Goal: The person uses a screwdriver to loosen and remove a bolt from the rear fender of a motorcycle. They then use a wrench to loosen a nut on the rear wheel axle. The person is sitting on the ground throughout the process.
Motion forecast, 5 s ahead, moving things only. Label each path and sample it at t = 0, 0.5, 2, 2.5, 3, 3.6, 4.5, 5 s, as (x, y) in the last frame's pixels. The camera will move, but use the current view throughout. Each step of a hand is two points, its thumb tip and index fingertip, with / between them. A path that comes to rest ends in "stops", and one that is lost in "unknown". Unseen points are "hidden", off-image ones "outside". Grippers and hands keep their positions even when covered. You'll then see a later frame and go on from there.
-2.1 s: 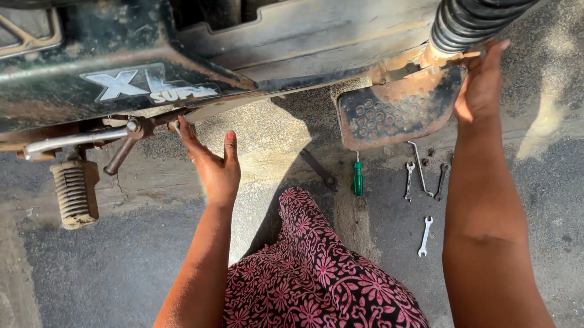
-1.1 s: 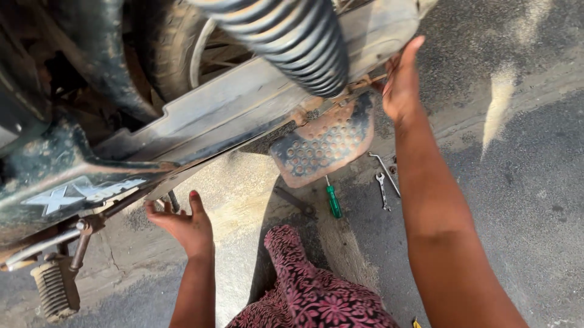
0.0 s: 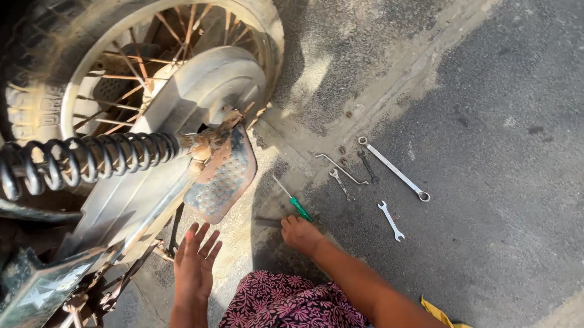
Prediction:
dark flat wrench: (276, 224) (300, 236) (562, 196) (298, 138) (299, 145) (282, 137) (280, 111) (273, 102)
left hand: (193, 231)/(197, 224) (196, 217)/(207, 216) unknown
right hand: (290, 234)/(291, 229) (313, 244)/(313, 238) (526, 195)/(522, 208) (297, 150)/(301, 138) (297, 147)/(300, 139) (288, 138)/(286, 130) (294, 110)/(284, 103) (285, 100)/(290, 92)

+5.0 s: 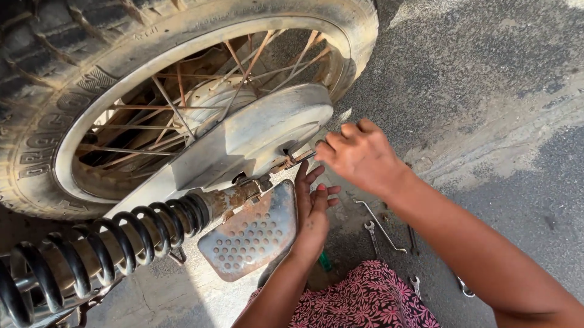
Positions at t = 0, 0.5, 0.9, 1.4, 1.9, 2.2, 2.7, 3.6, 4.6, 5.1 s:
dark flat wrench: (308, 157) (317, 158) (313, 162) (298, 165) (309, 153) (304, 157) (301, 158) (302, 157) (328, 174) (307, 166)
left hand: (322, 186)/(307, 162) (316, 188)/(296, 169) (316, 185)/(302, 165) (356, 259)/(356, 234) (95, 310)/(37, 283) outside/(12, 245) outside/(35, 258) outside/(42, 258) (75, 269)/(42, 254) unknown
right hand: (323, 158)/(331, 151) (323, 162)/(334, 152) (333, 160)/(342, 158) (323, 165)/(328, 160) (318, 157)/(324, 151) (315, 155)/(321, 150) (315, 157)/(322, 150) (313, 150)/(327, 148) (321, 198)/(314, 188) (323, 168)/(316, 166)

